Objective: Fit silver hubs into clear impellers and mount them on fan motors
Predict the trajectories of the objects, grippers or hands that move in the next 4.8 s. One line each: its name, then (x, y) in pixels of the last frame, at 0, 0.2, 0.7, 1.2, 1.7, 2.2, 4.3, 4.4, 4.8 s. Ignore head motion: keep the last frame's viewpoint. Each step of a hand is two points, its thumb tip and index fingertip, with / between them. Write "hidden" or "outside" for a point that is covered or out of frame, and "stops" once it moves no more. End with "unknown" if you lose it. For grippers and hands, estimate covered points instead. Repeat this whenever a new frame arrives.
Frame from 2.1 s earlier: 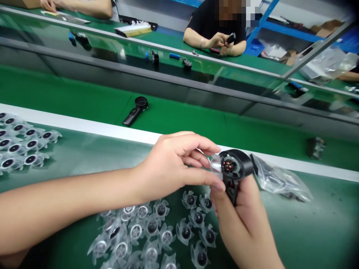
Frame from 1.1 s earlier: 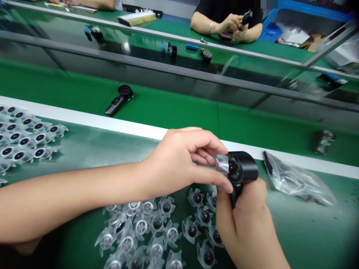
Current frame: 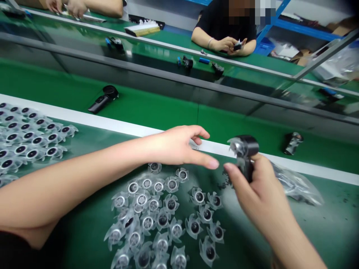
black handheld fan body: (245, 153) (231, 129) (175, 105) stops
black handheld fan body: (293, 143) (293, 143) (293, 143) (293, 143) (293, 143) (293, 143) hidden (293, 180) (274, 185)
clear impeller with silver hub: (234, 146) (224, 126) hidden hidden hidden hidden hidden hidden hidden
clear impeller with silver hub: (182, 174) (182, 174) (192, 172) (202, 162) (209, 147) (223, 177) (237, 152) (243, 163) (246, 171)
left hand: (219, 167)/(210, 142) (190, 177)/(192, 158) (187, 178)/(196, 168) (200, 170)/(200, 159) (219, 161)/(207, 145) (226, 204)/(221, 170) (243, 162)/(229, 145) (251, 181)/(234, 156) (251, 188)/(237, 160)
right hand: (229, 161)/(237, 154) (228, 134)/(235, 134) (236, 155)/(235, 158) (231, 180)/(230, 185) (228, 172)/(231, 179) (232, 178)/(231, 182) unknown

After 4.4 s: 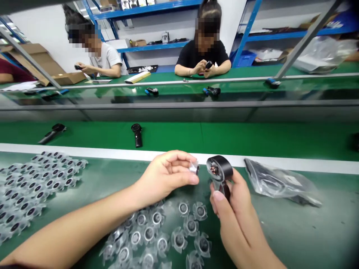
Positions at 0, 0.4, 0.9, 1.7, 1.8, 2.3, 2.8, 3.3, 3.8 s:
black handheld fan body: (220, 176) (203, 181) (199, 188) (192, 194) (192, 193) (197, 191) (195, 136) (179, 148) (179, 148)
clear impeller with silver hub: (194, 168) (194, 174) (192, 179) (187, 182) (187, 181) (196, 185) hidden hidden hidden
clear impeller with silver hub: (183, 208) (183, 208) (183, 208) (183, 208) (183, 208) (183, 208) (183, 207) (184, 187) (183, 163)
left hand: (201, 183)/(195, 163) (201, 188)/(193, 166) (202, 199)/(190, 175) (199, 198)/(188, 180) (197, 201)/(187, 179) (197, 191)/(202, 174) (175, 223)/(192, 202) (177, 196)/(184, 188) (181, 174)/(181, 164)
right hand: (214, 192)/(214, 167) (204, 200)/(204, 172) (202, 206)/(206, 176) (202, 208)/(202, 178) (201, 206)/(199, 176) (203, 207)/(199, 179) (197, 146)/(201, 134) (208, 193)/(209, 197) (205, 192)/(208, 203)

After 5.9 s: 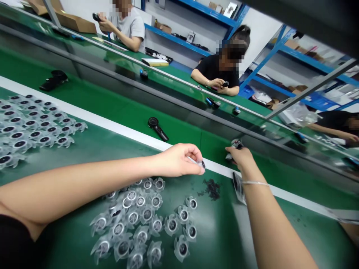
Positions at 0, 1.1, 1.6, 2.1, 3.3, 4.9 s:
black handheld fan body: hidden (216, 174) (206, 175) (208, 160) (141, 118) (141, 118)
clear impeller with silver hub: (201, 164) (207, 170) (200, 171) (205, 157) hidden hidden
clear impeller with silver hub: hidden (151, 163) hidden hidden (170, 167) (198, 182)
left hand: (207, 174)/(201, 163) (211, 186)/(211, 167) (206, 188)/(203, 168) (207, 169)/(196, 145) (165, 177)/(178, 169) (200, 196)/(206, 183)

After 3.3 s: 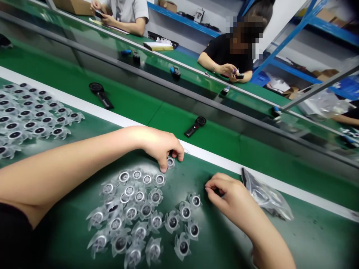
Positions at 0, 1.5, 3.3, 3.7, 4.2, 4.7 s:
clear impeller with silver hub: (170, 161) (201, 180) (132, 174) (168, 180) (170, 173) (161, 178)
left hand: (166, 172)/(180, 163) (204, 195)/(211, 180) (138, 177)/(149, 169) (169, 182)/(173, 182) (170, 180)/(180, 170) (167, 180)/(187, 160)
right hand: (209, 188)/(207, 194) (211, 183)/(210, 188) (211, 188)/(211, 184) (208, 190)/(207, 191) (203, 186)/(205, 190) (175, 179)/(177, 181)

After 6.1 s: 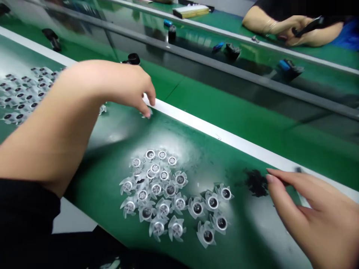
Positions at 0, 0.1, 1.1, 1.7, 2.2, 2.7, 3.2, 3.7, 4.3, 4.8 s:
clear impeller with silver hub: (145, 114) (118, 99) stops
clear impeller with silver hub: (172, 161) (172, 161) (200, 157) (203, 164) (203, 165) (201, 167) (201, 167) (201, 163) (148, 117) (126, 101)
left hand: (154, 114)/(155, 107) (157, 113)/(155, 105) (196, 164)/(200, 166) (195, 169)/(197, 170) (196, 170)/(199, 168) (195, 170)/(209, 156) (192, 169)/(205, 160) (195, 165)/(202, 169) (149, 125)/(155, 122) (181, 171)/(171, 158)

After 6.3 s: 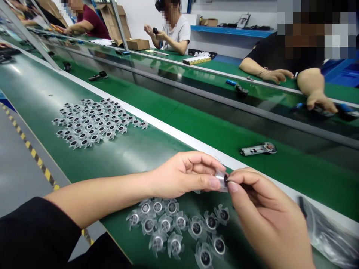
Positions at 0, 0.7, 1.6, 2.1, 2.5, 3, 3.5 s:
black handheld fan body: (259, 149) (259, 149) (238, 152) (223, 173) (222, 176) (235, 162) (242, 145)
clear impeller with silver hub: (221, 181) (215, 176) (199, 145) (207, 164) (205, 168) (229, 149) hidden
left hand: (224, 186)/(226, 172) (220, 183)/(220, 165) (203, 166)/(204, 138) (207, 185)/(215, 156) (208, 186)/(214, 157) (208, 168)/(208, 147) (193, 192)/(203, 193)
right hand: (230, 184)/(229, 188) (227, 206)/(221, 183) (234, 158)/(248, 137) (223, 184)/(235, 154) (227, 189)/(232, 166) (232, 155)/(244, 144) (246, 178)/(247, 181)

